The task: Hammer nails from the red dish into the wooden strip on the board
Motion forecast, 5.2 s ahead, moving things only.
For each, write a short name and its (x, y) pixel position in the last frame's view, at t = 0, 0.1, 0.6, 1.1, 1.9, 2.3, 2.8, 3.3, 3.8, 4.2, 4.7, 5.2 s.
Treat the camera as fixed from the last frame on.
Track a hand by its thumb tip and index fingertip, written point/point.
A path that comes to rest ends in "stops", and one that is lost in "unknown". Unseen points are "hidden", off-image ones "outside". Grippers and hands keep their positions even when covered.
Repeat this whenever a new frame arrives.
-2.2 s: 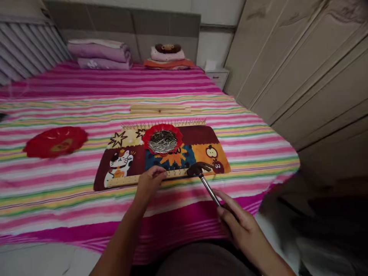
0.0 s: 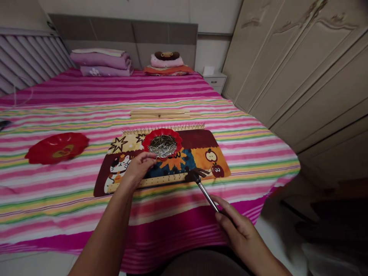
claw hammer: (208, 197) (207, 198) (205, 200) (205, 200) (204, 201) (185, 187) (199, 190) (209, 191) (207, 195) (208, 199) (206, 198) (199, 200)
small metal nail: (157, 156) (157, 158) (155, 175) (158, 173) (163, 176) (164, 176) (164, 176) hidden hidden hidden hidden hidden
small metal nail: hidden hidden hidden hidden hidden hidden hidden hidden (151, 156) (153, 174) (160, 178) (164, 177)
left hand: (158, 159)/(156, 157) (157, 164)/(155, 158) (154, 176)/(153, 176) (159, 175)/(158, 173) (163, 175)/(162, 175) (163, 177)/(164, 177) (161, 176)/(163, 174) (154, 150)/(153, 153) (149, 154)/(147, 156) (152, 174)/(151, 175) (158, 178)/(158, 179) (162, 179)/(164, 179)
right hand: (217, 213)/(209, 196) (216, 214)/(208, 197) (214, 216)/(207, 199) (214, 217)/(207, 197) (214, 217)/(206, 199) (194, 199)/(185, 183) (209, 206)/(201, 189) (219, 208)/(212, 192) (216, 211)/(209, 194) (215, 214)/(208, 197) (215, 215)/(207, 197) (209, 215)/(200, 198)

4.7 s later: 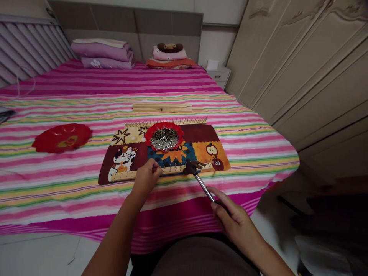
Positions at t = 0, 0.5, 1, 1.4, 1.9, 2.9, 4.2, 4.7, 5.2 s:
claw hammer: (205, 189) (199, 190) (186, 181) (185, 181) (209, 184) (207, 188) (203, 188) (176, 174) (190, 191)
small metal nail: hidden hidden hidden hidden hidden (152, 151) (159, 166) (162, 168) hidden
left hand: (160, 169)/(159, 170) (163, 171)/(165, 170) (164, 172)/(166, 172) (163, 173)/(165, 173) (153, 146)/(154, 146) (153, 153)/(151, 150) (159, 167)/(159, 166) (160, 168)/(161, 170) (158, 170)/(157, 166)
right hand: (213, 204)/(206, 187) (207, 203)/(199, 188) (194, 192)/(186, 178) (194, 194)/(186, 179) (216, 197)/(210, 182) (215, 202)/(208, 185) (211, 202)/(203, 186) (183, 184)/(174, 170) (201, 204)/(190, 189)

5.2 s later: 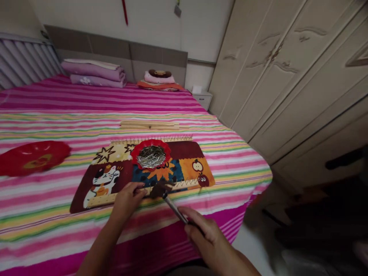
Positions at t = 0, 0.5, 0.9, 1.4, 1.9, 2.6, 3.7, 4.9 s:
claw hammer: (177, 212) (185, 219) (191, 224) (206, 224) (206, 221) stops
wooden strip with holes and nails: (148, 192) (152, 189) (173, 185) (170, 187) (174, 186) stops
small metal nail: hidden hidden hidden hidden hidden hidden (154, 183) (173, 182)
left hand: (144, 190)/(144, 186) (144, 194)/(145, 188) (165, 192)/(166, 184) (128, 199)/(132, 191) (134, 187)/(135, 179) (149, 159)/(150, 161) (153, 184)/(154, 183) (171, 184)/(174, 184)

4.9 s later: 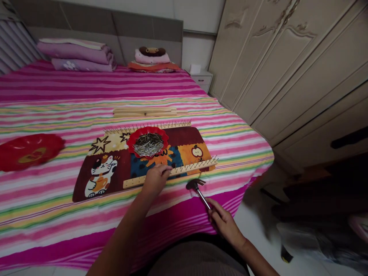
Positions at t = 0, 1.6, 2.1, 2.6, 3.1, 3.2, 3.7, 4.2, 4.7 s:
claw hammer: (205, 202) hidden hidden (204, 201) (205, 201) (205, 201) (205, 200) (204, 201) (189, 174)
small metal nail: hidden hidden hidden hidden (149, 157) (150, 159) (164, 168) stops
left hand: (170, 171)/(173, 171) (170, 174)/(173, 176) (142, 150)/(146, 149) (139, 146)/(141, 148) (144, 161)/(146, 156) (149, 165)/(150, 159) (166, 169)/(165, 168) (165, 170)/(166, 170) (166, 171)/(168, 172)

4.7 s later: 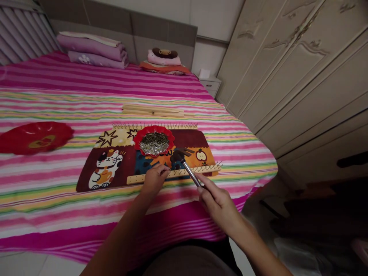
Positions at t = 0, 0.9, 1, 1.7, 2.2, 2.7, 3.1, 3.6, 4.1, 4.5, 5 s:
claw hammer: (193, 176) (202, 208) (202, 207) (202, 207) (202, 207) (202, 208) (202, 208) (195, 184) (198, 203) (201, 207) (200, 207)
small metal nail: hidden hidden hidden (150, 142) (149, 149) (168, 170) (169, 171) (170, 173) (169, 173) hidden hidden
left hand: (169, 171)/(170, 173) (151, 153)/(153, 152) (153, 153)/(154, 153) (151, 144)/(150, 145) (152, 151)/(149, 147) (169, 172)/(167, 171) (168, 174)/(168, 174) (168, 175)/(169, 177) (168, 176)/(170, 176) (149, 148)/(150, 149) (147, 145)/(147, 148)
right hand: (200, 189)/(192, 175) (208, 214)/(201, 205) (208, 214)/(201, 206) (207, 213)/(201, 205) (207, 212)/(201, 205) (207, 214)/(202, 205) (207, 214)/(201, 205) (203, 200)/(196, 184) (207, 215)/(198, 199) (206, 214)/(199, 205) (206, 212)/(199, 205)

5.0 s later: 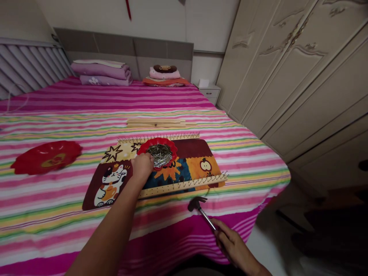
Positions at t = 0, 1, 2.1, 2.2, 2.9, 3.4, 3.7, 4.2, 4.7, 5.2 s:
claw hammer: (209, 222) (209, 222) (209, 222) (209, 224) (191, 198) (206, 225) stops
small metal nail: hidden (150, 180) (167, 183) (167, 183) (170, 185) hidden hidden hidden hidden hidden
small metal nail: hidden hidden hidden hidden hidden hidden hidden (149, 160) (152, 182) (167, 185)
left hand: (151, 157)/(151, 160) (153, 187)/(152, 185) (167, 184)/(167, 183) (167, 185)/(168, 185) (167, 186)/(170, 187) (156, 176)/(159, 174) (149, 162)/(150, 163) (147, 162)/(148, 163) (152, 185)/(153, 183) (166, 187)/(167, 185)
right hand: (216, 228)/(207, 220) (215, 229)/(208, 219) (215, 231)/(208, 220) (214, 233)/(207, 223) (198, 208)/(189, 194) (212, 231)/(204, 222) stops

